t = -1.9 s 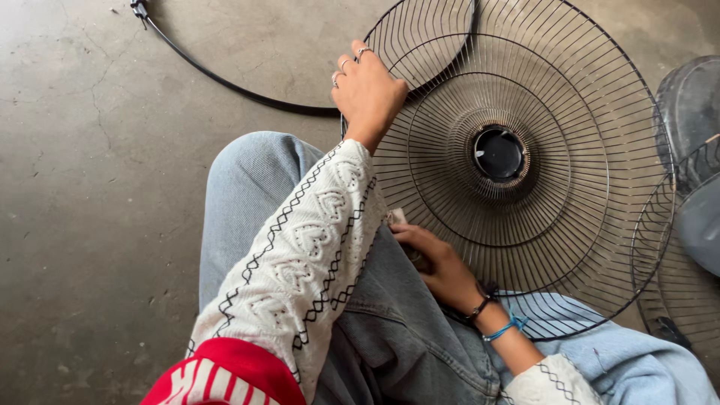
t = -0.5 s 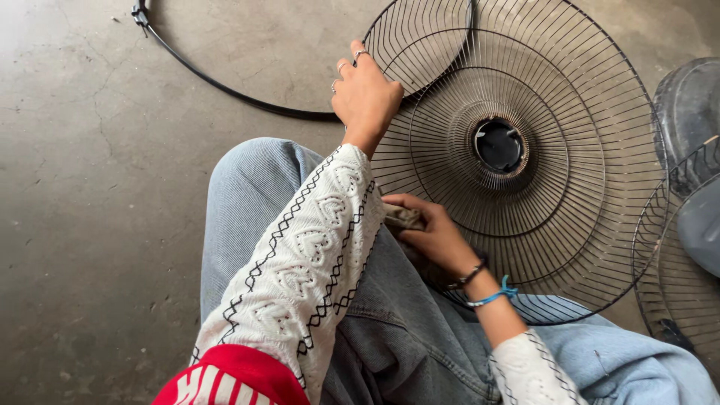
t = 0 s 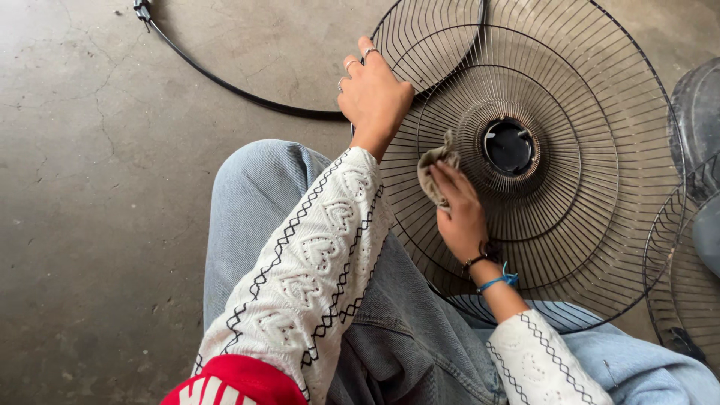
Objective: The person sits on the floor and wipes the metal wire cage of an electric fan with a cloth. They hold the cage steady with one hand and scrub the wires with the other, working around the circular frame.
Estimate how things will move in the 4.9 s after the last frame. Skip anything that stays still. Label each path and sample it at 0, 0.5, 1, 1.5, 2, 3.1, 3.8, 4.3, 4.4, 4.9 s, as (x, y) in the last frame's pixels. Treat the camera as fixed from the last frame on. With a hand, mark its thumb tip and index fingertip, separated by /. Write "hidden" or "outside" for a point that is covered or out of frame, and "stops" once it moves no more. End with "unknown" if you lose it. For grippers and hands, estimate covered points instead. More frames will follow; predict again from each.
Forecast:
crumpled beige cloth: (438, 174) (410, 232) (454, 161) (403, 228) (440, 148) (451, 157) (399, 234) (442, 158) (426, 162) (394, 225)
right hand: (446, 202)/(435, 163) (419, 255)/(391, 223) (457, 189)/(447, 155) (413, 258)/(391, 228) (457, 168)/(445, 133) (472, 180)/(466, 134) (412, 261)/(387, 225) (457, 183)/(447, 147) (443, 192)/(426, 159) (401, 259)/(384, 228)

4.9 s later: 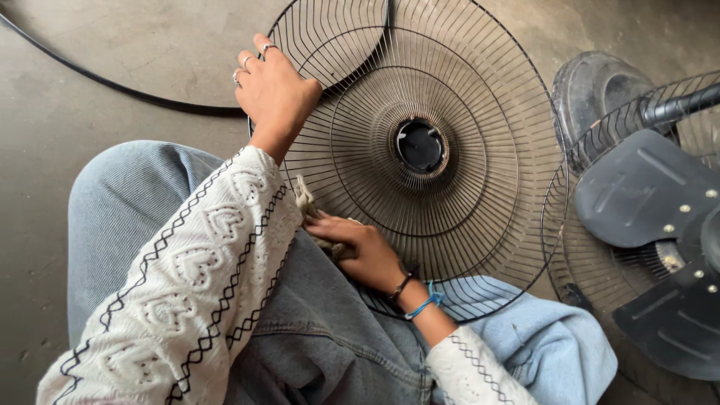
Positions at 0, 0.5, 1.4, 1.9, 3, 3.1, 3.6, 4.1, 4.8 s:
round black wire fan cage: (420, 146) (423, 144) (423, 120) (422, 132) (420, 153) (422, 151) stops
crumpled beige cloth: (318, 223) (381, 173) (323, 144) (319, 171) (312, 184) (324, 196) (343, 165) (327, 170) (401, 199)
left hand: (299, 86)/(251, 36) (301, 85)/(256, 35) (295, 93)/(254, 27) (301, 88)/(253, 27) (303, 90)/(259, 30) (303, 86)/(260, 26) (306, 85)/(263, 26) stops
right hand: (329, 256)/(309, 226) (407, 194)/(394, 167) (327, 163)/(329, 127) (345, 202)/(335, 176) (316, 215)/(307, 177) (305, 224)/(305, 196) (365, 200)/(360, 179) (324, 199)/(326, 180) (408, 203)/(390, 158)

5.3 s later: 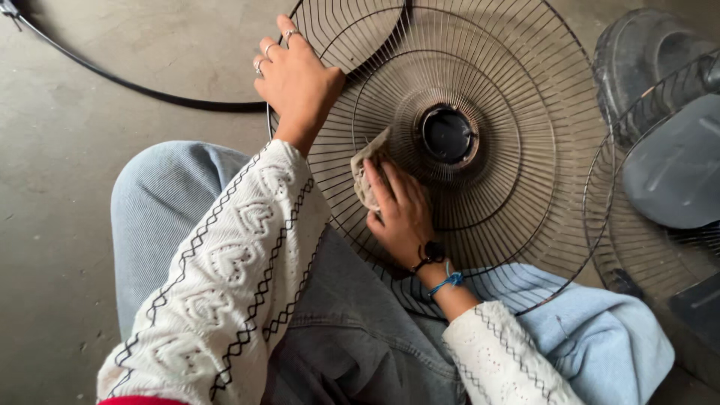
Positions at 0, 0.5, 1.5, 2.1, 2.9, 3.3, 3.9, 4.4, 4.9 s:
round black wire fan cage: (447, 134) (462, 129) (472, 136) stops
crumpled beige cloth: (370, 174) (376, 183) (402, 214) (406, 209) (440, 172) (446, 257) (416, 219) (456, 149) (427, 171)
left hand: (326, 73)/(275, 16) (332, 65)/(304, 25) (402, 169)/(406, 116) (404, 167)/(406, 117) (402, 167)/(405, 117) stops
right hand: (372, 209)/(369, 161) (380, 210)/(373, 177) (427, 235)/(404, 208) (417, 231)/(387, 202) (450, 186)/(432, 170) (479, 260)/(450, 257) (430, 255)/(392, 213) (469, 170)/(457, 147) (427, 190)/(411, 172)

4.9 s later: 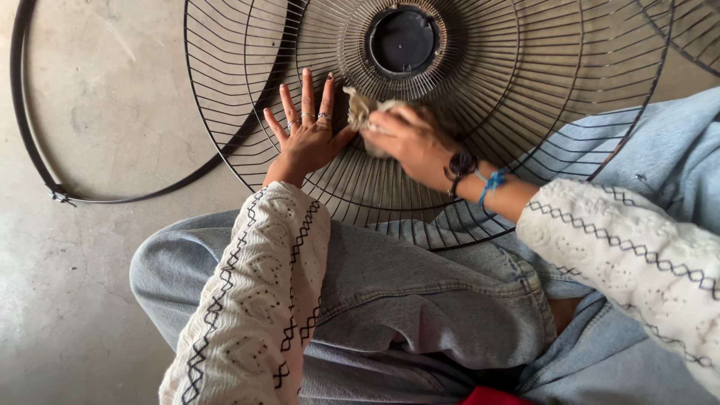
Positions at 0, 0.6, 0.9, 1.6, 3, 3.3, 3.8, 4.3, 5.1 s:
crumpled beige cloth: (376, 121) (373, 120) (394, 118) (356, 76) (382, 90) (386, 181) (389, 97) (394, 103) (385, 128)
left hand: (357, 129)/(332, 80) (358, 132)/(332, 80) (358, 129)/(332, 81) (333, 82)/(317, 63) (363, 126)/(317, 66) (362, 125)/(318, 64) (365, 124)/(319, 65) (362, 127)/(316, 65) (361, 129)/(316, 66)
right hand: (391, 138)/(362, 135) (389, 128)/(370, 121) (416, 130)/(398, 120) (386, 104)/(349, 71) (396, 118)/(366, 101) (416, 207)/(377, 208) (409, 102)/(384, 88) (444, 137)/(390, 119) (410, 143)/(387, 129)

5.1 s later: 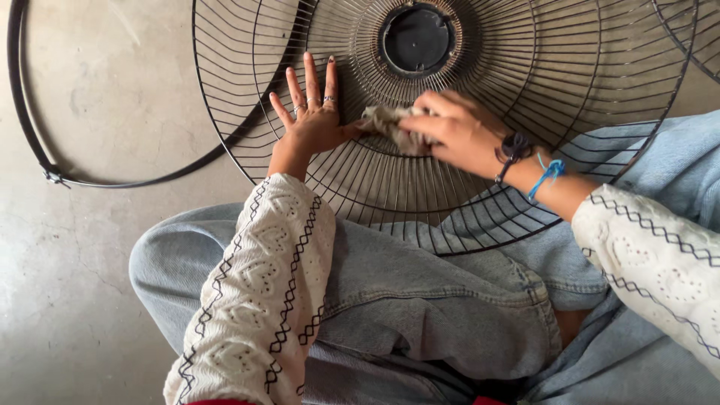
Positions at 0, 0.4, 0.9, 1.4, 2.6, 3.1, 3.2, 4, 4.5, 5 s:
crumpled beige cloth: (397, 126) (402, 153) (412, 151) (447, 103) (411, 203) (433, 118) (417, 146) (407, 74) (386, 120) (366, 162)
left hand: (371, 126)/(329, 61) (374, 123)/(333, 58) (376, 123)/(333, 60) (377, 123)/(333, 61) (375, 122)/(333, 60) (375, 120)/(334, 58) (376, 120)/(333, 59) (376, 120)/(332, 59) (374, 128)/(339, 55) (342, 63)/(317, 36)
right hand: (421, 142)/(399, 127) (429, 175)/(408, 160) (424, 183)/(410, 175) (450, 123)/(444, 107) (427, 218)/(401, 196) (430, 134)/(430, 103) (422, 164)/(417, 133) (407, 103)/(402, 65) (398, 144)/(382, 107) (379, 179)/(347, 152)

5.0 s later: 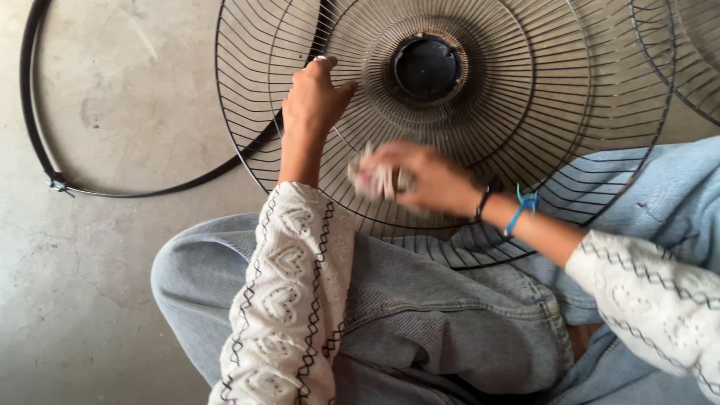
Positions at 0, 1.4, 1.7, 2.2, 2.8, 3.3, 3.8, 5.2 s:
crumpled beige cloth: (378, 179) (413, 166) (428, 214) (440, 98) (421, 159) (405, 152) (416, 81) (398, 194)
left hand: (355, 86)/(331, 60) (389, 148)/(357, 76) (390, 148)/(358, 75) (393, 143)/(356, 73) (392, 143)/(357, 71) (391, 144)/(356, 70) (391, 143)/(353, 72) (377, 132)/(353, 71)
right hand: (390, 196)/(361, 169) (427, 184)/(398, 168) (447, 225)/(413, 220) (455, 130)/(431, 93) (448, 185)/(411, 160) (422, 172)/(402, 151) (430, 109)/(412, 78) (417, 191)/(392, 175)

